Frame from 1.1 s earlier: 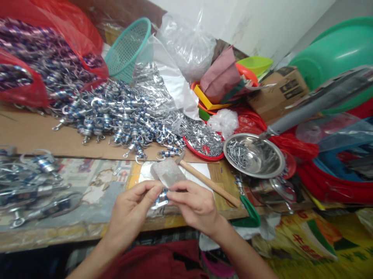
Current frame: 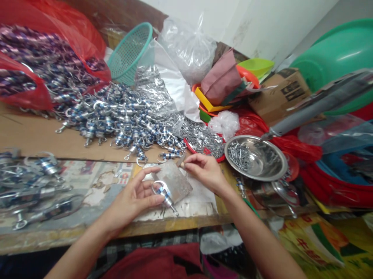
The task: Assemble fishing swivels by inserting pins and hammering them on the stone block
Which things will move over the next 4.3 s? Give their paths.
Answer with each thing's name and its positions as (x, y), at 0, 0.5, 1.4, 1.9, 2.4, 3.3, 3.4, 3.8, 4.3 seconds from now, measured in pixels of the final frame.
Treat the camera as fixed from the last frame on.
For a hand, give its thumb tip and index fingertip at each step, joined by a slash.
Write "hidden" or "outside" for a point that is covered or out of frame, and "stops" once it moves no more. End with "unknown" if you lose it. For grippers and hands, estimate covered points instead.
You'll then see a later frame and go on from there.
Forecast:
wooden-handled hammer: (184, 160) (184, 160) (200, 204) (211, 182) (204, 182) stops
blue and silver hooked swivel: (166, 196) (167, 197) (165, 196) (135, 184) (115, 180) (79, 172) stops
blue and silver hooked swivel: hidden hidden hidden hidden hidden (165, 185) (165, 185) (164, 187) (170, 191)
left hand: (165, 194)/(161, 170) (167, 195)/(162, 170) (167, 197)/(160, 170) (129, 188)/(122, 162) (106, 152)/(102, 143) (172, 189)/(169, 176) (171, 188)/(169, 177) (170, 192)/(174, 181) (172, 194)/(172, 194)
right hand: (187, 163)/(184, 162) (166, 186)/(158, 188) (211, 207)/(194, 193) (207, 187)/(204, 173) (203, 154)/(201, 151) (199, 152)/(197, 152) (190, 162)/(189, 161) (171, 185)/(169, 185) (177, 191)/(180, 188)

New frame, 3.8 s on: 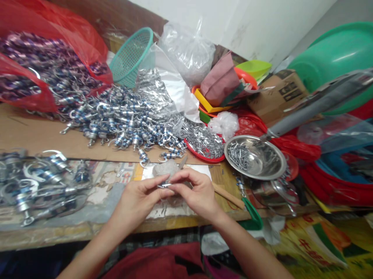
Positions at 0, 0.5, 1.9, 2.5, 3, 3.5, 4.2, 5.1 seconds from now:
wooden-handled hammer: (217, 188) (217, 188) (217, 188) (217, 188) (217, 188) (217, 188) (217, 188) (210, 178)
blue and silver hooked swivel: (165, 185) (171, 189) (178, 191) (170, 195) (169, 198) (168, 198) (165, 194) (167, 197)
left hand: (171, 190)/(174, 179) (172, 192)/(173, 191) (171, 190)/(173, 186) (168, 186)/(168, 186) (170, 192)/(160, 170) (170, 190)/(164, 169) stops
right hand: (172, 183)/(170, 183) (177, 189)/(180, 185) (176, 197)/(182, 185) (178, 200)/(168, 195) (200, 161)/(192, 158) (209, 150)/(204, 147) (170, 197)/(163, 198) (203, 177)/(203, 170)

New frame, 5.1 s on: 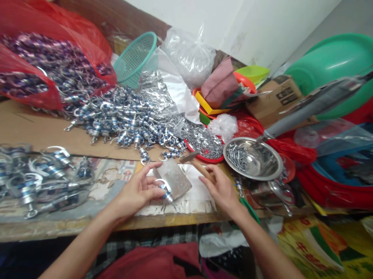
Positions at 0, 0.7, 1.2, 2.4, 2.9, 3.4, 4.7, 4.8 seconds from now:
wooden-handled hammer: (209, 177) (210, 204) (200, 171) (205, 173) stops
blue and silver hooked swivel: (167, 194) (166, 195) (168, 195) (169, 189) (170, 187) (174, 188) (168, 195) (167, 194)
left hand: (169, 189)/(163, 165) (168, 191)/(161, 166) (166, 191)/(166, 187) (168, 192)/(172, 181) (169, 191)/(176, 191) (166, 186)/(169, 188) (169, 187)/(160, 166) (168, 187)/(160, 165)
right hand: (202, 176)/(202, 169) (208, 204)/(191, 191) (193, 165)/(190, 158) (178, 185)/(170, 189) (174, 190)/(168, 189) (173, 193)/(169, 188) (208, 153)/(204, 147) (208, 153)/(204, 145)

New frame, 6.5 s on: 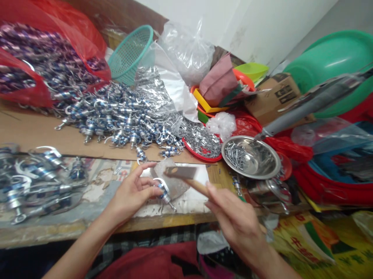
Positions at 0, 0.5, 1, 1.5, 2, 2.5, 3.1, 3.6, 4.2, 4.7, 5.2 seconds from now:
wooden-handled hammer: (207, 191) (205, 184) (203, 177) (203, 177) (203, 177) (203, 177) (203, 177) (203, 177) (203, 177) (203, 177) (199, 175)
blue and silver hooked swivel: (165, 196) (164, 196) (168, 190) (167, 188) (165, 188) (166, 191) (165, 197) (164, 196) (164, 194) (160, 191) (164, 194)
left hand: (163, 189)/(156, 166) (164, 190)/(162, 177) (166, 188)/(168, 187) (164, 189)/(167, 177) (163, 186)/(165, 186) (166, 189)/(167, 186) (166, 190)/(162, 171) (162, 191)/(157, 169) stops
right hand: (211, 205)/(202, 184) (200, 189)/(198, 173) (202, 152)/(196, 150) (174, 180)/(168, 179) (173, 197)/(166, 188) (175, 195)/(166, 193) (201, 150)/(198, 137) (192, 159)/(190, 160) (167, 183)/(163, 186) (164, 196)/(161, 198) (194, 174)/(192, 165)

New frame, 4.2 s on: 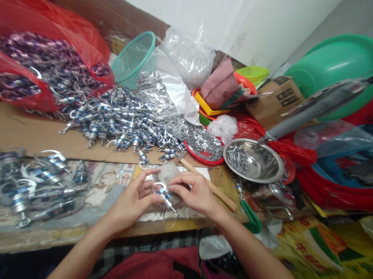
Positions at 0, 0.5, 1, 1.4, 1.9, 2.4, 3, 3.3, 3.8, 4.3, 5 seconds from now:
wooden-handled hammer: (207, 184) (207, 184) (201, 178) (212, 182) (209, 194) (209, 184) stops
blue and silver hooked swivel: (166, 198) (162, 195) (166, 198) (165, 197) (156, 193) (45, 172) stops
blue and silver hooked swivel: (143, 157) (143, 157) (143, 157) (143, 157) (143, 157) (143, 157) (161, 175) (171, 183) (168, 185) (169, 189) (168, 195)
left hand: (165, 195)/(161, 172) (164, 194)/(161, 173) (165, 196)/(160, 172) (165, 196)/(159, 171) (149, 193)/(142, 167) unknown
right hand: (169, 186)/(166, 190) (167, 201)/(164, 202) (196, 177)/(194, 168) (213, 198)/(206, 180) (208, 199)/(202, 184) (199, 152)/(199, 146) (205, 147)/(203, 148) (189, 163)/(183, 160) (174, 186)/(169, 176) (182, 196)/(169, 191) (174, 202)/(168, 194)

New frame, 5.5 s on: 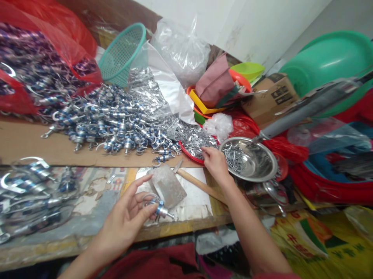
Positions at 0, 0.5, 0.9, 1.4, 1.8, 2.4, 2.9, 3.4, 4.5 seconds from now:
wooden-handled hammer: (203, 187) (203, 187) (203, 187) (203, 187) (203, 187) (202, 187) (201, 217) (204, 214) (204, 183)
blue and silver hooked swivel: (161, 210) (161, 210) (161, 208) (158, 207) (158, 205) (160, 207) (160, 206) (160, 205) (167, 198)
left hand: (157, 201)/(150, 178) (160, 200)/(154, 175) (161, 198)/(151, 172) (161, 199)/(151, 172) (158, 201)/(147, 176) (158, 200)/(146, 176) (160, 202)/(145, 175) (158, 202)/(145, 175) (159, 201)/(163, 199)
right hand: (202, 155)/(196, 151) (203, 149)/(200, 147) (168, 195)/(164, 200) (166, 208)/(158, 202) (171, 209)/(159, 200) (190, 181)/(190, 177) (194, 215)/(182, 193) (190, 208)/(179, 186) (189, 163)/(188, 160)

